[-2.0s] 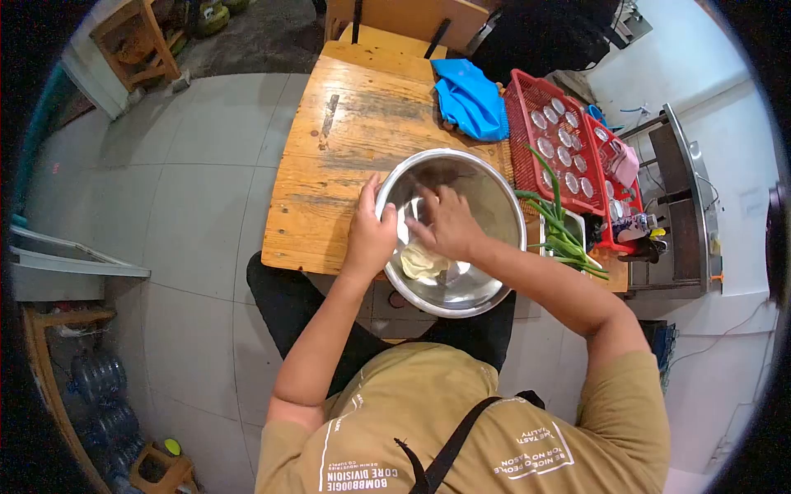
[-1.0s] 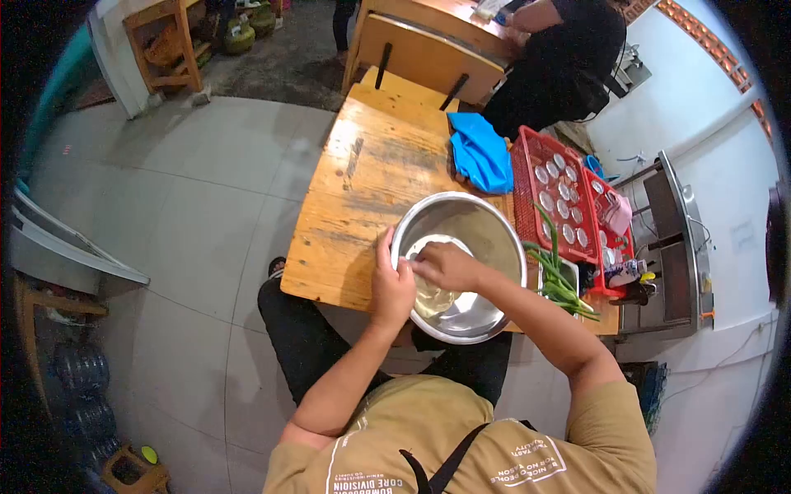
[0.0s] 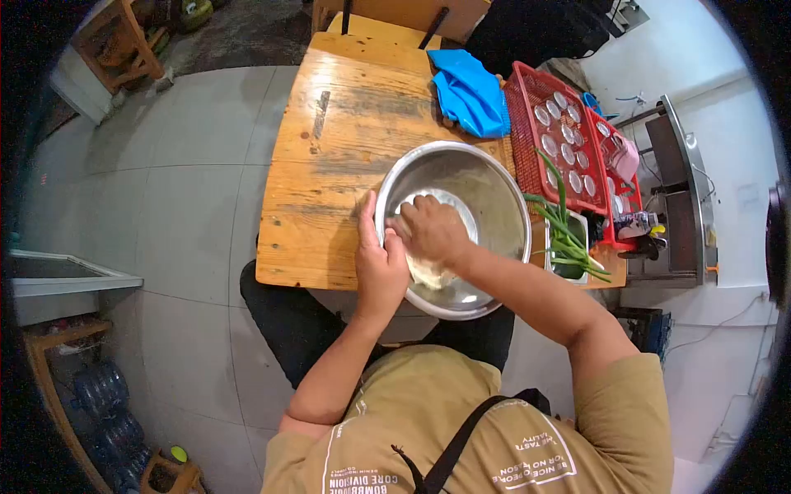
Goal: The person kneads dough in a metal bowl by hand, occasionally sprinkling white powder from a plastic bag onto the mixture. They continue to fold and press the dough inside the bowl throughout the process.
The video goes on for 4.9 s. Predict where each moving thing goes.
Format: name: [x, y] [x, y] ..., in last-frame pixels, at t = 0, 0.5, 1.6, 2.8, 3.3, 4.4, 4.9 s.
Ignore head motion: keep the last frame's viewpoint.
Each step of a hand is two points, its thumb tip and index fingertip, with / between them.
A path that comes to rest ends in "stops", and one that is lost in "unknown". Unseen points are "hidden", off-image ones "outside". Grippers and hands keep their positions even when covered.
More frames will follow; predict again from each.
stainless steel mixing bowl: [452, 230] [446, 214] [445, 212] [447, 201] [452, 210] [463, 210] [465, 213]
lump of pale dough: [426, 262] [431, 249] [427, 242] [430, 235] [435, 229] [443, 242] [439, 249]
left hand: [389, 229]/[375, 190] [383, 217]/[360, 183] [395, 233]/[375, 189] stops
right hand: [393, 221]/[410, 213] [443, 250]/[441, 236] [397, 182]/[411, 198] [402, 211]/[401, 181] [430, 164]/[433, 171] [434, 213]/[437, 175] [432, 264]/[427, 220]

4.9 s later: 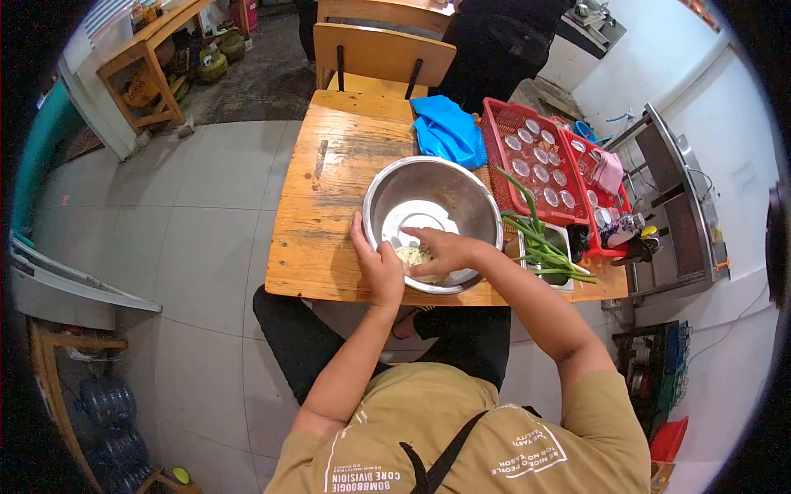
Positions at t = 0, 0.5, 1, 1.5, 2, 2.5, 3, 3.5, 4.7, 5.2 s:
stainless steel mixing bowl: [433, 225] [432, 226] [429, 227] [429, 228] [406, 219] [405, 225] [410, 223] [412, 222] [411, 220] [407, 217]
lump of pale dough: [418, 262] [423, 261] [428, 263] [433, 258] [436, 228] [406, 231] [401, 242] [408, 241] stops
left hand: [380, 237]/[358, 210] [378, 236]/[360, 205] [376, 237]/[358, 204] [375, 236]/[357, 203] [362, 238]/[333, 206] [368, 253]/[333, 232] [357, 210]/[339, 192] [355, 214]/[343, 192] stops
right hand: [410, 272]/[409, 240] [417, 262]/[417, 238] [419, 250]/[419, 226] [422, 257]/[424, 230] [431, 207]/[443, 190] [419, 233]/[424, 206] [379, 242]/[392, 217] [396, 209]/[407, 208] [388, 231]/[411, 208] [410, 216]/[413, 176]

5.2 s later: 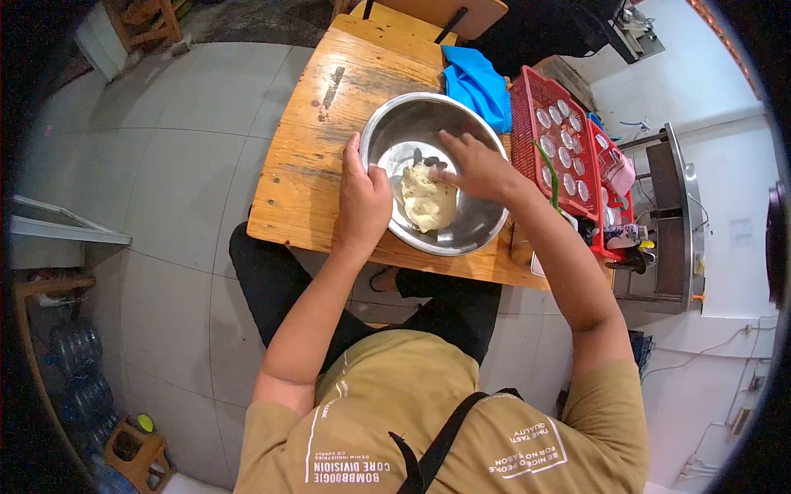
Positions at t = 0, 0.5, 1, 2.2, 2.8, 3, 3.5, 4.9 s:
stainless steel mixing bowl: [434, 173] [436, 171] [438, 173] [449, 181] [445, 182] [446, 182] [416, 180] [413, 167]
lump of pale dough: [428, 198] [419, 201] [429, 199] [430, 217] [435, 215] [428, 212] [421, 205] [397, 200]
left hand: [371, 160]/[355, 129] [374, 158]/[359, 130] [378, 161]/[359, 133] [382, 174]/[364, 140] [389, 140]/[370, 122] [386, 145]/[384, 124] [347, 182]/[328, 161] [346, 176]/[328, 161]
right hand: [433, 171]/[443, 127] [420, 195]/[433, 150] [428, 169]/[434, 154] [427, 212]/[422, 202] [414, 197]/[445, 162] [406, 202]/[431, 174] [414, 178]/[437, 133] [393, 164]/[411, 120]

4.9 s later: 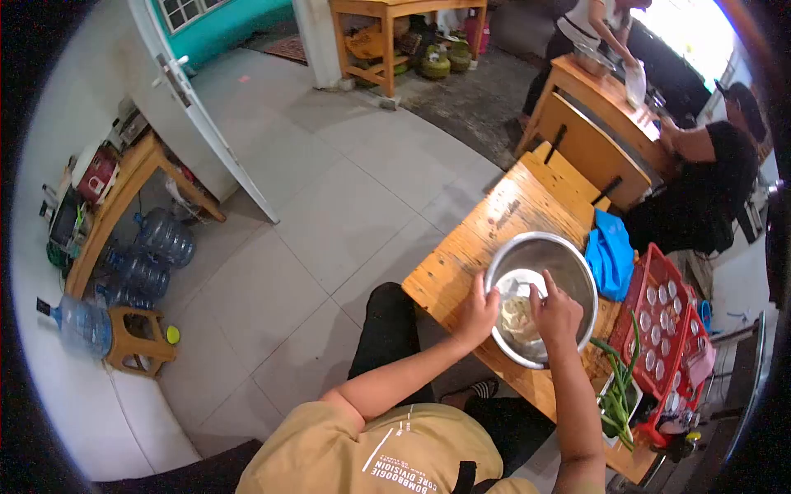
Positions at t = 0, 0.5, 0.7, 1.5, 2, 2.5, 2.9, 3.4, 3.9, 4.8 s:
stainless steel mixing bowl: [540, 299] [541, 299] [541, 299] [539, 294] [538, 293] [539, 291] [539, 293] [542, 292] [541, 292] [556, 274]
lump of pale dough: [519, 317] [514, 311] [514, 318] [517, 319] [513, 310] [520, 297] [523, 300] [528, 305] [529, 302] [541, 276]
left hand: [494, 284]/[487, 268] [495, 288]/[487, 270] [495, 287]/[487, 272] [492, 286]/[485, 267] [495, 288]/[488, 267] [497, 287]/[489, 265] [496, 284]/[488, 262] [500, 282]/[491, 260] [500, 283]/[490, 262] [512, 255]/[508, 235]
right hand: [528, 291]/[552, 265] [496, 319]/[523, 290] [504, 320]/[513, 298] [519, 321]/[536, 289] [502, 321]/[506, 288] [515, 267]/[528, 272] [518, 273]/[536, 272] [559, 279]/[564, 269] [586, 275]/[589, 259] [543, 273]/[560, 251]

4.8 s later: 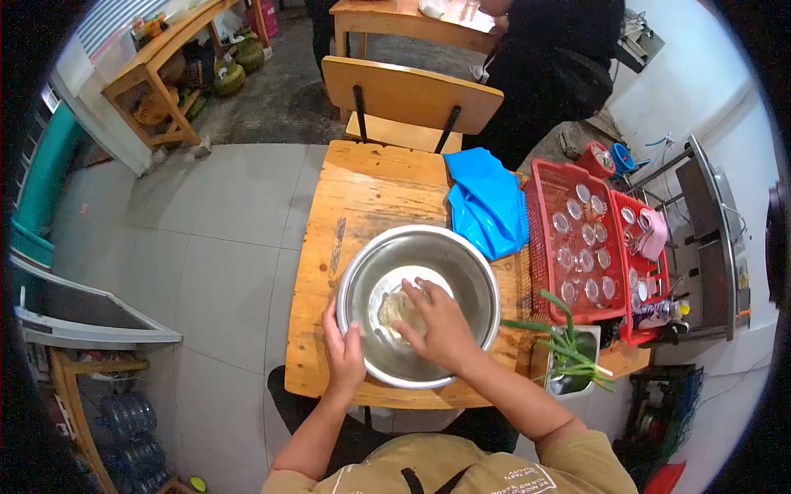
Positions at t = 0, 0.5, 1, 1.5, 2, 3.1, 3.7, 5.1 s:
plastic bag of white powder: [434, 6] [434, 6] [434, 6] [434, 6] [434, 6] [434, 6] [441, 3] [440, 40]
left hand: [353, 321]/[339, 294] [356, 315]/[334, 296] [202, 352]/[200, 343] [158, 392]/[163, 394] [159, 328]/[163, 334] [210, 95]/[210, 100] [205, 95]/[202, 102] [253, 39]/[251, 44]
right hand: [400, 320]/[408, 279] [399, 322]/[408, 274] [406, 334]/[433, 292] [368, 325]/[406, 293] [343, 123]/[357, 128] outside outside [430, 9]/[428, 11]

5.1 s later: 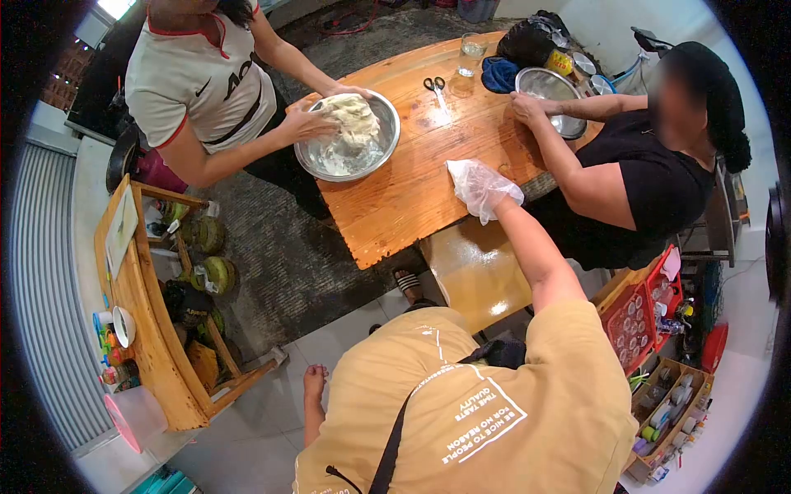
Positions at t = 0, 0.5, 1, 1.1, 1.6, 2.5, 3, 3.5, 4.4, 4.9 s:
plastic bag of white powder: [481, 189] [487, 178] [491, 172] [492, 172] [489, 176] [508, 188] [508, 188] [508, 188] hidden hidden
left hand: [319, 360]/[322, 362] [322, 359]/[324, 362] [319, 355]/[321, 358] [318, 355]/[320, 358] [321, 346]/[322, 349] [311, 367]/[311, 373] [365, 390]/[366, 390] [390, 447]/[387, 447] [463, 443]/[459, 442] [475, 466]/[474, 466]
right hand: [468, 176]/[463, 174] [477, 164]/[478, 168] [484, 165]/[490, 168] [495, 169]/[499, 171] [506, 150]/[501, 157] [595, 404]/[590, 410] [601, 451]/[598, 456] [595, 426]/[589, 430] [588, 420]/[586, 415] [583, 414]/[581, 416]

